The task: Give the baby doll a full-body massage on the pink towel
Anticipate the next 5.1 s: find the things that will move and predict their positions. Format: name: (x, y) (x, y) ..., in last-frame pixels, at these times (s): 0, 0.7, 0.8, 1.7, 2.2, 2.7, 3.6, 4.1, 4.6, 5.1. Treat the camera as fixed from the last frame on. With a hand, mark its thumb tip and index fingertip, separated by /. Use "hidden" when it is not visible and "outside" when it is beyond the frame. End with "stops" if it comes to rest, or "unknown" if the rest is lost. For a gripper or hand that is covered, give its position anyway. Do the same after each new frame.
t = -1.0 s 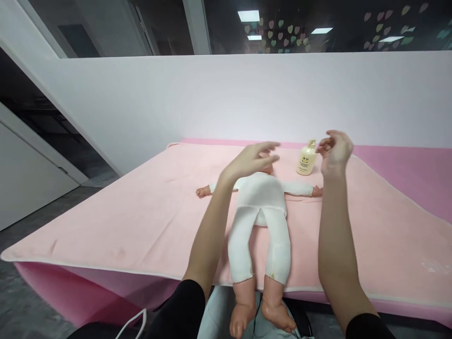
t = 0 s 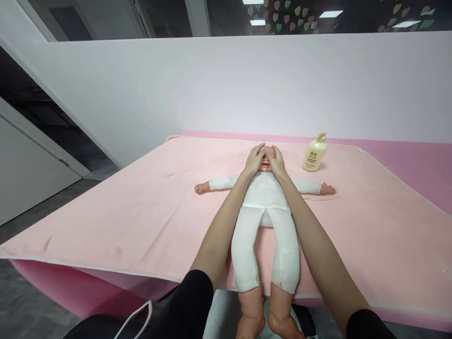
left hand: (263, 150)/(266, 144) (258, 153)/(262, 145) (257, 154)/(262, 145) (264, 154)/(262, 145) (258, 153)/(263, 146) (262, 154)/(261, 146) (263, 154)/(262, 149) (257, 155)/(261, 148) (229, 150)/(226, 139) (246, 174)/(249, 170)
right hand: (267, 152)/(271, 145) (268, 151)/(268, 146) (269, 151)/(268, 146) (267, 152)/(269, 147) (272, 153)/(270, 147) (268, 154)/(269, 147) (269, 155)/(272, 151) (275, 157)/(272, 151) (293, 145)/(290, 139) (297, 170)/(294, 168)

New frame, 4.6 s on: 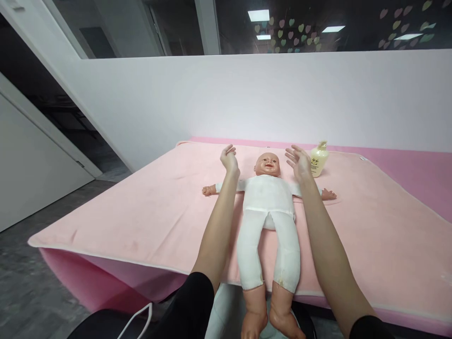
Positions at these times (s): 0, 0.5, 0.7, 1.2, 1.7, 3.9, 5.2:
left hand: (236, 156)/(233, 146) (251, 178)/(254, 175) (248, 184)/(250, 181) (245, 190)/(243, 183) unknown
right hand: (295, 152)/(293, 147) (299, 176)/(296, 174) (293, 186)/(292, 185) (296, 195)/(300, 192) (300, 193)/(300, 190) (306, 185)/(310, 182) (293, 185)/(306, 179)

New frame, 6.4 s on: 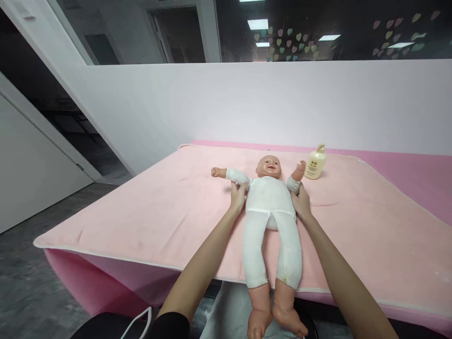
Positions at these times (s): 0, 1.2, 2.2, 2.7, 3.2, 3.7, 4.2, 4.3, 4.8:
left hand: (247, 184)/(241, 178) (259, 190)/(258, 175) (260, 193)/(262, 177) (260, 191)/(261, 177) (233, 177)/(236, 178) (211, 182)/(213, 183) (204, 179)/(196, 178) (204, 181)/(196, 179) (273, 154)/(272, 150)
right hand: (291, 191)/(291, 182) (294, 195)/(287, 180) (293, 194)/(285, 182) (293, 194)/(285, 181) (297, 190)/(301, 183) (318, 189)/(322, 186) (336, 193)/(344, 193) (337, 194)/(345, 193) (346, 169)/(353, 157)

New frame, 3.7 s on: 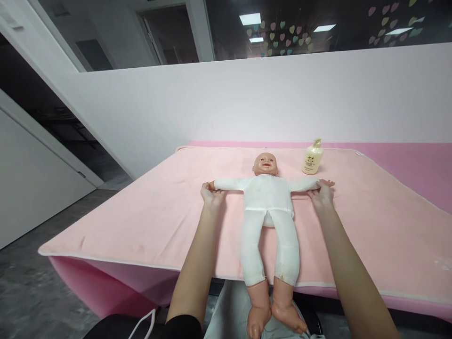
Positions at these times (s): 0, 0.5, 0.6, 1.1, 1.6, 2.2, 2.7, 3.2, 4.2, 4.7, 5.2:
left hand: (209, 183)/(210, 184) (201, 180)/(193, 179) (201, 182)/(193, 180) (268, 151)/(268, 147) (303, 137)/(305, 139) (273, 206)/(281, 197) (261, 192)/(258, 177) (267, 201)/(280, 197) (251, 185)/(247, 169) (268, 193)/(263, 180) (248, 185)/(250, 178)
right hand: (315, 184)/(320, 181) (334, 187)/(342, 186) (335, 188)/(343, 186) (342, 162)/(349, 149) (322, 146)/(319, 130) (264, 185)/(252, 176) (258, 193)/(254, 183) (277, 185)/(279, 178) (269, 188)/(275, 178) (286, 186)/(281, 181) (265, 191)/(267, 181)

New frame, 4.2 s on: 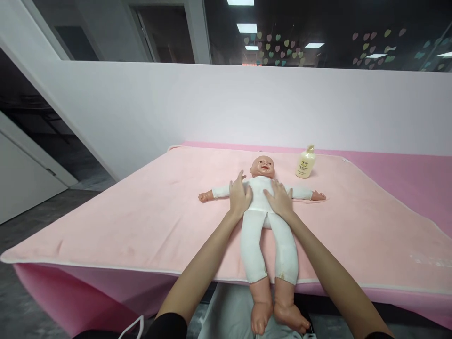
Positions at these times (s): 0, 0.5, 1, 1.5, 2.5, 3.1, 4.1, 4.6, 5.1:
left hand: (249, 187)/(246, 171) (265, 194)/(260, 182) (245, 187)/(247, 180) (271, 203)/(275, 193) (251, 188)/(248, 181) (252, 188)/(248, 182) (244, 187)/(245, 191) (245, 187)/(247, 192) (231, 186)/(237, 186)
right hand: (266, 190)/(271, 181) (282, 188)/(277, 184) (262, 194)/(264, 184) (278, 187)/(282, 183) (255, 201)/(250, 195) (268, 192)/(277, 182) (285, 189)/(283, 188) (291, 195)/(294, 194) (288, 197)/(290, 191)

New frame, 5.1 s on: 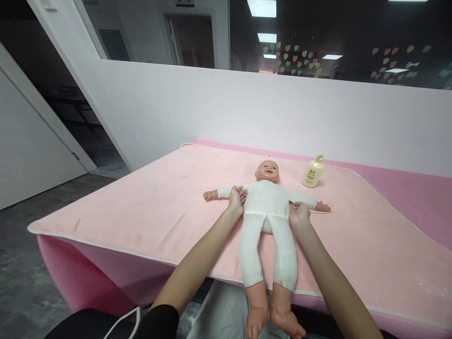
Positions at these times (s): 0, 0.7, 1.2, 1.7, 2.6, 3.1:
right hand: (292, 204)/(295, 199) (294, 198)/(294, 196) (302, 196)/(299, 195) (295, 196)/(294, 196) (270, 196)/(271, 184) (301, 196)/(302, 200)

